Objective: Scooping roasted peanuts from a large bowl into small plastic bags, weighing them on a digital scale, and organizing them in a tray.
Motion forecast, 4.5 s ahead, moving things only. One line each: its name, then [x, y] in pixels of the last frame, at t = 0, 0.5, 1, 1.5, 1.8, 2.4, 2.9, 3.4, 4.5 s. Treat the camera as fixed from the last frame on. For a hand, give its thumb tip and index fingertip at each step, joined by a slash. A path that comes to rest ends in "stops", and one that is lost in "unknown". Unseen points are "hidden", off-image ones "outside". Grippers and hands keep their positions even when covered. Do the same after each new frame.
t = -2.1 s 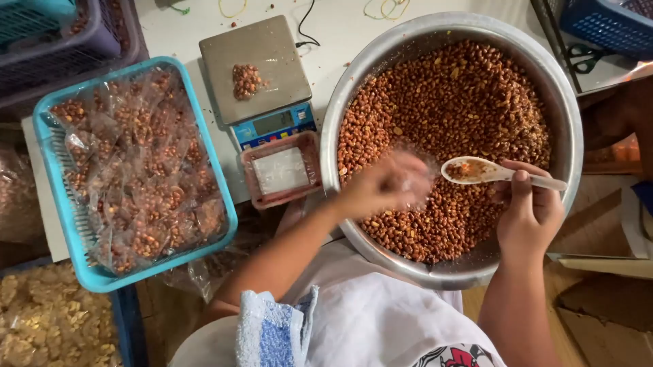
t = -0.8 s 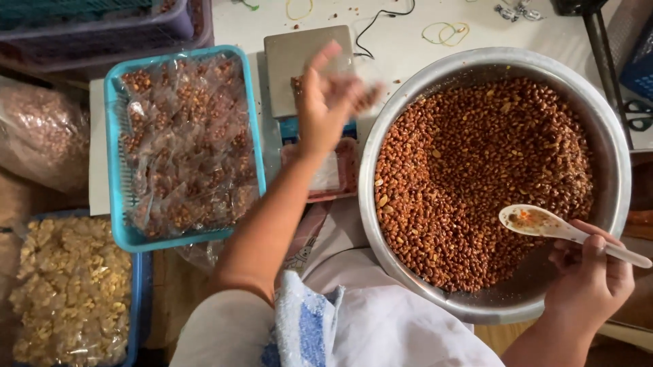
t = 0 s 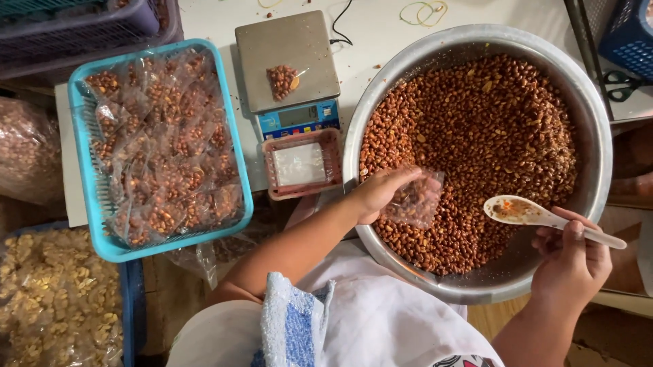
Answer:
white plastic soup spoon: [546, 218] [552, 222] [557, 211] [535, 204] [503, 168] [484, 209] [492, 210] [514, 214] [465, 200]
small clear bag of peanuts: [414, 200] [303, 66] [273, 104] [168, 124] hidden hidden hidden hidden hidden
small clear bag of peanuts: [286, 82] [275, 95] [262, 109] [158, 130] [183, 120] stops
small clear bag of peanuts: hidden hidden hidden hidden hidden [297, 130] [403, 186] [447, 209] [298, 85]
left hand: [418, 172]/[428, 183] [309, 52]/[320, 57] [263, 94]/[264, 95] [191, 126]/[161, 118] [309, 169]/[305, 142] [304, 138]/[306, 126] [407, 182]/[419, 191] [434, 224]/[449, 202] [301, 174]/[304, 164]
right hand: [576, 220]/[557, 214] [580, 225]/[562, 217] [597, 215]/[581, 202] [574, 209]/[555, 196] [516, 181]/[498, 163] [496, 204]/[483, 203] [511, 208]/[500, 201] [519, 231]/[509, 213] [484, 191]/[473, 192]

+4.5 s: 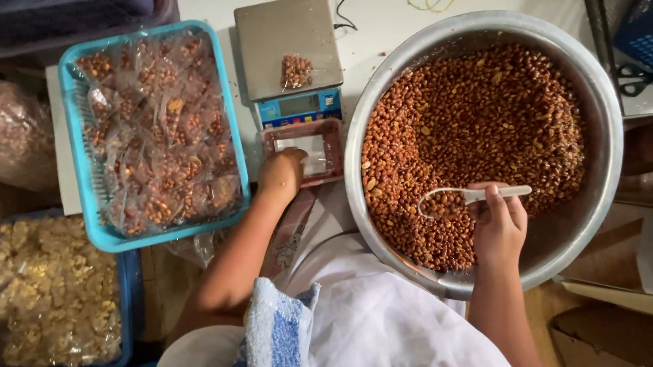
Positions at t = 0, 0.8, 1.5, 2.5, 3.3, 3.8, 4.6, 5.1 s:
white plastic soup spoon: [471, 197] [488, 189] [506, 184] [538, 206] [529, 204] [539, 203] [523, 209] [537, 217]
small clear bag of peanuts: [299, 71] [299, 71] [299, 71] hidden [419, 153] [431, 205] [223, 96] [134, 113]
small clear bag of peanuts: hidden [344, 134] [451, 194] [310, 51] [281, 57] [281, 57] [216, 99] [127, 116]
left hand: [303, 165]/[306, 154] [367, 151]/[376, 119] [447, 213]/[449, 194] [323, 45]/[323, 42] [434, 173]/[436, 169] [435, 202]/[442, 206] [209, 87]/[170, 66] [151, 110]/[114, 88]
right hand: [492, 188]/[480, 188] [511, 183]/[494, 180] [524, 188]/[505, 177] [568, 205]/[553, 204] [557, 208]/[541, 202] [570, 211]/[559, 198] [560, 213]/[545, 203] [575, 223]/[562, 215]

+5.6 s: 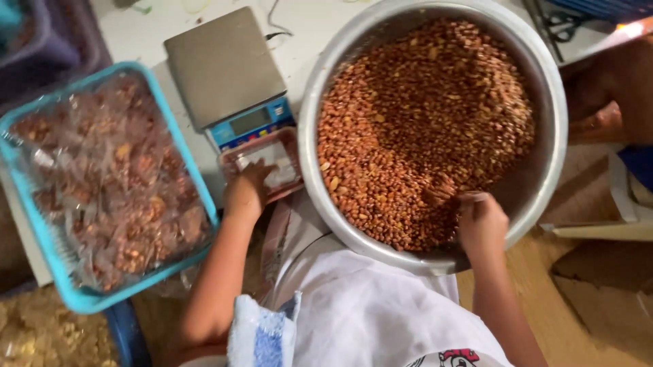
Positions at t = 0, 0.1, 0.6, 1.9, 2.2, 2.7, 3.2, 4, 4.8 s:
white plastic soup spoon: [454, 196] [443, 198] [450, 181] [454, 152] [427, 192] [437, 173] [453, 169] [461, 142] [519, 181]
small clear bag of peanuts: hidden hidden [271, 167] [379, 158] [232, 81] [226, 82] [226, 82] [226, 82] [219, 79]
small clear bag of peanuts: hidden hidden hidden hidden hidden hidden [247, 132] [394, 179] [217, 57]
left hand: [268, 189]/[275, 168] [277, 185]/[275, 164] [260, 169]/[262, 170] [380, 160]/[388, 164] [232, 75]/[244, 72] [270, 188]/[270, 169] [253, 139]/[259, 139] [402, 201]/[404, 174] [256, 84]/[227, 67]
right hand: [468, 202]/[469, 200] [450, 193]/[449, 206] [462, 171]/[450, 171] [466, 155]/[440, 155] [437, 186]/[425, 189] [454, 166]/[443, 165] [471, 161]/[459, 159] [487, 135]/[467, 133] [543, 181]/[534, 180]

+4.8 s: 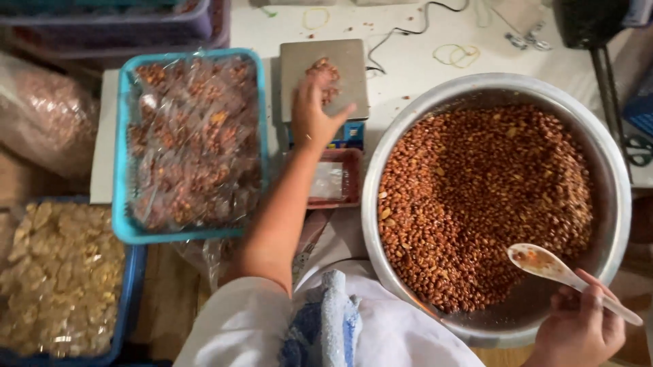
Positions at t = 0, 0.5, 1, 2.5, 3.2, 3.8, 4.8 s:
white plastic soup spoon: [567, 277] [550, 261] [537, 248] [534, 238] [529, 260] [524, 261] [481, 256]
small clear bag of peanuts: [320, 90] [172, 120] hidden hidden hidden hidden hidden
small clear bag of peanuts: [324, 71] [323, 73] [323, 73] [323, 73] [375, 149] [430, 229] [426, 239]
small clear bag of peanuts: hidden hidden hidden [440, 224] [321, 74] [312, 87] [312, 87]
left hand: [347, 104]/[330, 82] [172, 109]/[175, 104] [213, 123]/[202, 108] [443, 243]/[452, 221] [346, 98]/[338, 66] [428, 221]/[433, 208] [430, 206]/[446, 225]

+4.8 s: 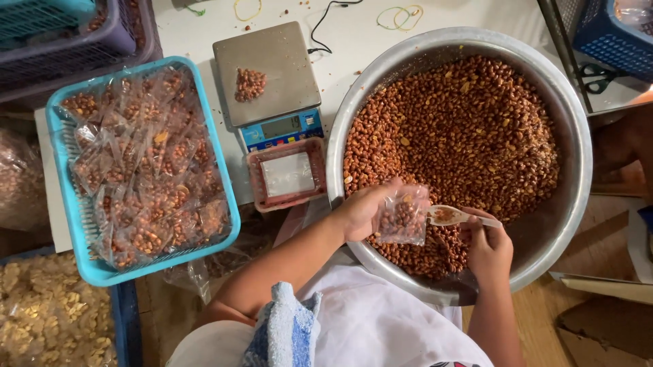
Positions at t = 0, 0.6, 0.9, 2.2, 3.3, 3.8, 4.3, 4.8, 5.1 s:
white plastic soup spoon: [461, 217] [464, 218] [460, 218] [453, 211] [469, 197] [518, 176] [512, 184] [460, 202] [471, 203]
small clear bag of peanuts: [402, 214] [407, 169] [406, 171] [253, 58] [253, 58] [253, 58] [253, 58] [253, 58] [336, 102]
small clear bag of peanuts: [251, 85] [251, 85] [251, 85] [149, 197] hidden hidden hidden hidden hidden
small clear bag of peanuts: hidden hidden hidden hidden [264, 125] [428, 198] [415, 193] [258, 71] [256, 82]
left hand: [399, 181]/[420, 196] [399, 143]/[409, 147] [401, 151]/[413, 151] [200, 197]/[165, 179] [276, 136]/[286, 121] [425, 209]/[419, 205] [409, 193]/[416, 197] [282, 91]/[268, 56] [318, 75]/[310, 72]
right hand: [476, 217]/[467, 210] [482, 218]/[472, 212] [478, 219]/[468, 212] [474, 211]/[464, 204] [491, 191]/[477, 188] [544, 174]/[522, 170] [537, 203]/[528, 189] [475, 207]/[467, 199] [487, 201]/[473, 200]

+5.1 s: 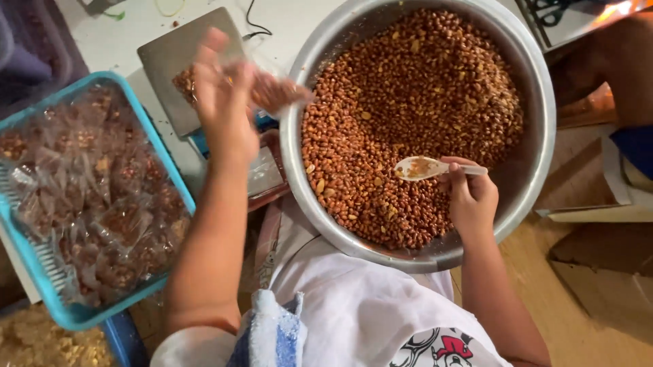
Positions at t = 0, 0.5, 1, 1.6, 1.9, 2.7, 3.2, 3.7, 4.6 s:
white plastic soup spoon: [439, 168] [455, 160] [462, 160] [424, 162] [443, 159] [474, 151] [471, 148] [439, 169] [480, 175]
small clear bag of peanuts: [273, 92] [376, 187] [307, 130] [235, 104] [208, 93] [208, 93] [208, 93] hidden hidden
small clear bag of peanuts: [190, 84] [190, 84] [190, 84] [233, 72] [337, 137] [394, 176] [352, 147] [202, 88] [185, 79]
left hand: [242, 67]/[234, 65] [378, 206]/[391, 170] [307, 134]/[320, 136] [225, 65]/[200, 40] [307, 130]/[323, 125] [400, 203]/[399, 153] [327, 152]/[333, 157] [229, 89]/[226, 78] [131, 223]/[107, 196]
right hand: [454, 163]/[441, 164] [475, 161]/[463, 153] [488, 160]/[477, 154] [437, 160]/[424, 158] [461, 159]/[450, 151] [501, 157]/[488, 146] [490, 151]/[479, 144] [454, 167]/[445, 163] [501, 172]/[493, 166]

